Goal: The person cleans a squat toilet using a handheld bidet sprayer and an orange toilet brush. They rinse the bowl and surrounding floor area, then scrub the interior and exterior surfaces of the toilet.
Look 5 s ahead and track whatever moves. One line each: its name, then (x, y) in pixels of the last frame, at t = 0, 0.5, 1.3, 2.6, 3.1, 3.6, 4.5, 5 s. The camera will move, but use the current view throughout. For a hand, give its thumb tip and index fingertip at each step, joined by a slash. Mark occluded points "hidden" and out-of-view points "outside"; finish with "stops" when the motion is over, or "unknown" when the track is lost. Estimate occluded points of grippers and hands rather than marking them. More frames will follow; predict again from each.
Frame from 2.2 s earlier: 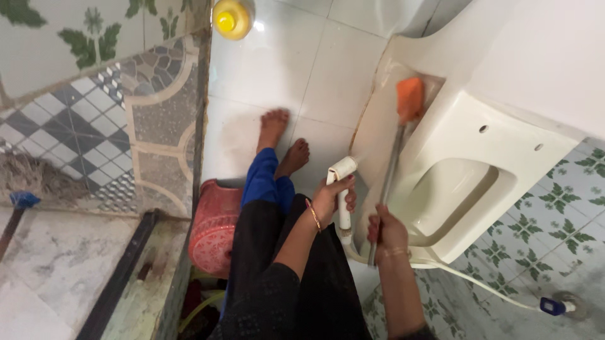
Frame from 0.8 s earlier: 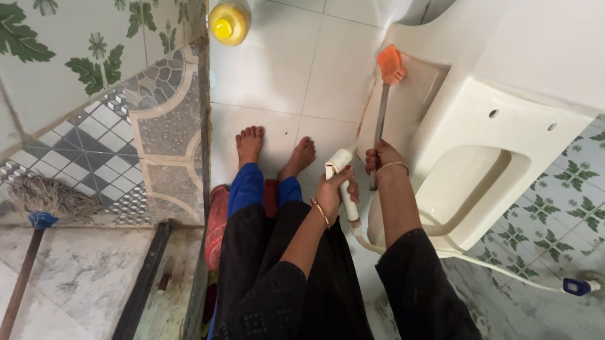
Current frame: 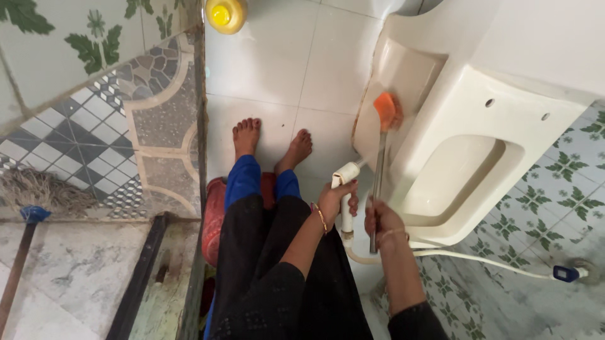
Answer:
orange toilet brush with metal handle: (381, 161) (375, 165) (380, 156) (359, 189) (357, 183) (354, 198) (506, 178) (476, 197)
white bidet sprayer with hose: (346, 198) (342, 205) (338, 209) (345, 211) (346, 215) (348, 235) (376, 246) (385, 251)
left hand: (356, 182)/(355, 190) (351, 189)/(351, 196) (343, 189)/(343, 194) (352, 195)/(354, 198) (353, 197)/(353, 204) (353, 218)/(355, 223) (386, 222)/(383, 231) (396, 226)/(394, 233)
right hand: (377, 197)/(371, 196) (371, 195)/(367, 201) (376, 188)/(376, 194) (357, 210)/(355, 215) (351, 203)/(351, 208) (348, 222)/(343, 225) (573, 261)/(534, 194) (538, 255)/(509, 205)

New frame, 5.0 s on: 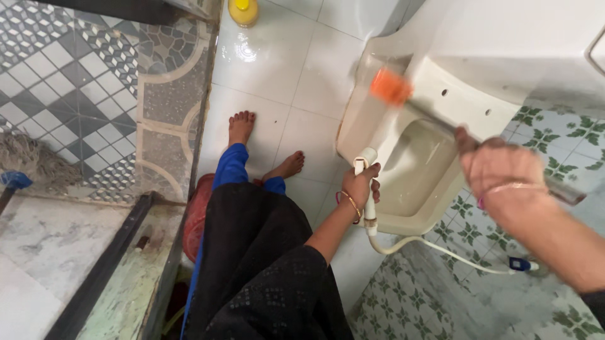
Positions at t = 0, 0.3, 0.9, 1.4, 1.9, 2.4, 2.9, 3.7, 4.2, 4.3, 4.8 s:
orange toilet brush with metal handle: (441, 123) (444, 114) (427, 138) (422, 179) (417, 181) (417, 189) (399, 208) (391, 231) (399, 244) (412, 210) (440, 160)
white bidet sprayer with hose: (368, 189) (370, 190) (372, 189) (368, 197) (359, 205) (344, 225) (345, 235) (351, 236) (367, 215) (368, 213) (418, 172)
left hand: (378, 166)/(376, 174) (381, 168)/(378, 175) (382, 166)/(378, 176) (376, 175)/(373, 184) (366, 184)/(363, 193) (350, 203)/(349, 211) (350, 215)/(349, 219) (359, 220)/(359, 224) (376, 194)/(372, 203) (377, 192)/(373, 201) (433, 144)/(427, 151)
right hand: (483, 162)/(464, 128) (477, 151)/(466, 122) (470, 170)/(449, 135) (472, 211)/(446, 175) (462, 219)/(440, 183) (458, 233)/(437, 201) (433, 240)/(416, 214) (422, 275)/(418, 253) (421, 288)/(422, 270) (426, 259)/(432, 242) (436, 212)/(446, 190)

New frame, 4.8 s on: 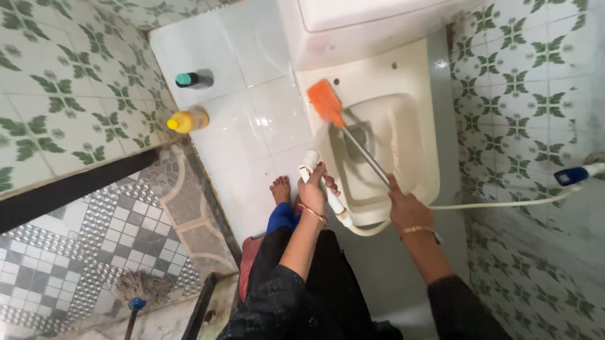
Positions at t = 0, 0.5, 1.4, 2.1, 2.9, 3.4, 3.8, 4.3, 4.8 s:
orange toilet brush with metal handle: (367, 158) (344, 143) (401, 134) (437, 115) (390, 133) (369, 117) (467, 100) (477, 103) (459, 99)
white bidet sprayer with hose: (326, 189) (323, 158) (396, 162) (412, 154) (347, 179) (342, 182) (382, 182) (390, 179) (401, 173)
left hand: (322, 165)/(324, 171) (322, 135)/(325, 141) (398, 138)/(399, 144) (416, 129)/(414, 139) (343, 160)/(348, 162) (334, 164)/(336, 162) (372, 163)/(375, 164) (379, 160)/(382, 161) (390, 153)/(393, 154)
right hand: (392, 199)/(389, 177) (374, 176)/(364, 152) (427, 165)/(423, 147) (453, 157)/(454, 136) (416, 157)/(417, 146) (401, 132)/(390, 115) (501, 116)/(487, 100) (511, 113)/(485, 98) (488, 107)/(472, 98)

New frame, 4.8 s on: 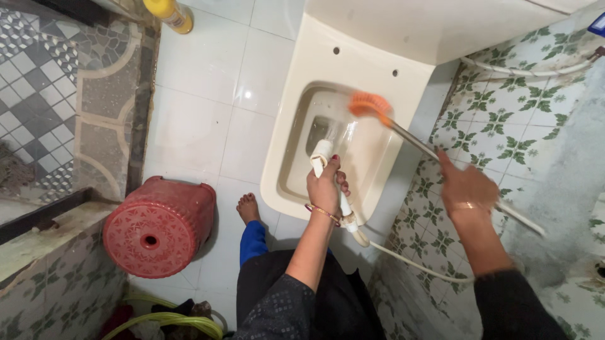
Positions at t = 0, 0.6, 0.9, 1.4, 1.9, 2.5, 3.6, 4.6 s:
orange toilet brush with metal handle: (427, 151) (435, 140) (434, 139) (432, 165) (418, 209) (418, 227) (359, 223) (341, 182)
white bidet sprayer with hose: (335, 185) (350, 196) (360, 215) (364, 231) (356, 241) (348, 273) (293, 251) (288, 211)
left hand: (336, 160)/(338, 163) (357, 169)/(357, 179) (369, 189)/(368, 199) (375, 207)/(373, 215) (368, 217)/(367, 224) (354, 248)/(354, 253) (293, 227)/(294, 230) (290, 189)/(291, 192)
right hand: (447, 172)/(439, 156) (449, 156)/(441, 137) (444, 154)/(444, 138) (438, 182)/(443, 178) (427, 215)/(430, 218) (441, 244)/(432, 214) (375, 235)/(371, 225) (343, 204)/(347, 192)

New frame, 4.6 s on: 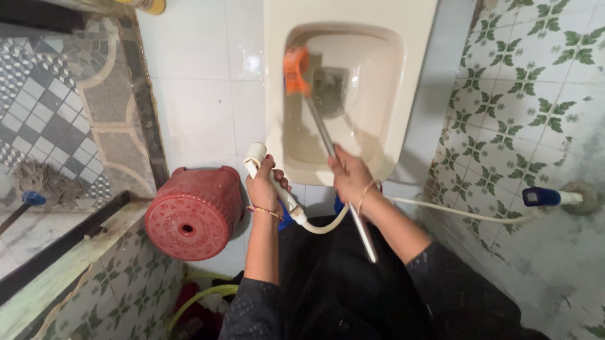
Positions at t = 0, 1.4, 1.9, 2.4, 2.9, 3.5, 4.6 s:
orange toilet brush with metal handle: (325, 140) (359, 116) (385, 118) (338, 105) (368, 102) (360, 111) (376, 126)
white bidet sprayer with hose: (274, 184) (304, 134) (335, 129) (328, 129) (306, 161) (338, 152) (353, 180)
left hand: (269, 160)/(273, 163) (307, 108)/(308, 115) (346, 108)/(346, 115) (333, 108)/(336, 113) (303, 140)/(304, 140) (354, 126)/(327, 139) (331, 155)/(345, 162)
right hand: (332, 164)/(336, 149) (360, 126)/(352, 121) (388, 133)/(380, 132) (355, 131)/(353, 114) (376, 116)/(374, 105) (371, 126)/(365, 115) (389, 127)/(381, 122)

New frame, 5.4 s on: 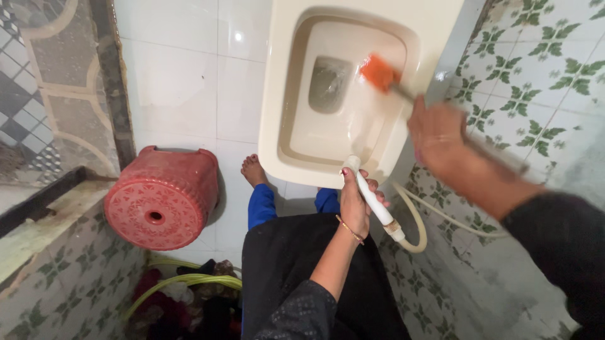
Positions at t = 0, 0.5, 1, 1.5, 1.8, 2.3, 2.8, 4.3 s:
orange toilet brush with metal handle: (421, 106) (409, 111) (363, 125) (360, 122) (363, 124) (359, 124) (368, 100) (415, 125)
white bidet sprayer with hose: (370, 196) (353, 194) (340, 188) (340, 184) (339, 173) (341, 174) (336, 173) (348, 182)
left hand: (342, 170)/(365, 176) (329, 167)/(351, 172) (310, 161)/(334, 164) (315, 157)/(335, 164) (315, 148)/(335, 156) (319, 145)/(338, 156) (313, 145)/(332, 155) (329, 145)/(347, 157)
right hand: (423, 134)/(422, 95) (420, 133)/(417, 108) (371, 142)/(365, 143) (364, 123)/(356, 127) (366, 131)/(364, 135) (362, 131)/(361, 139) (372, 116)/(374, 100) (427, 158)/(429, 131)

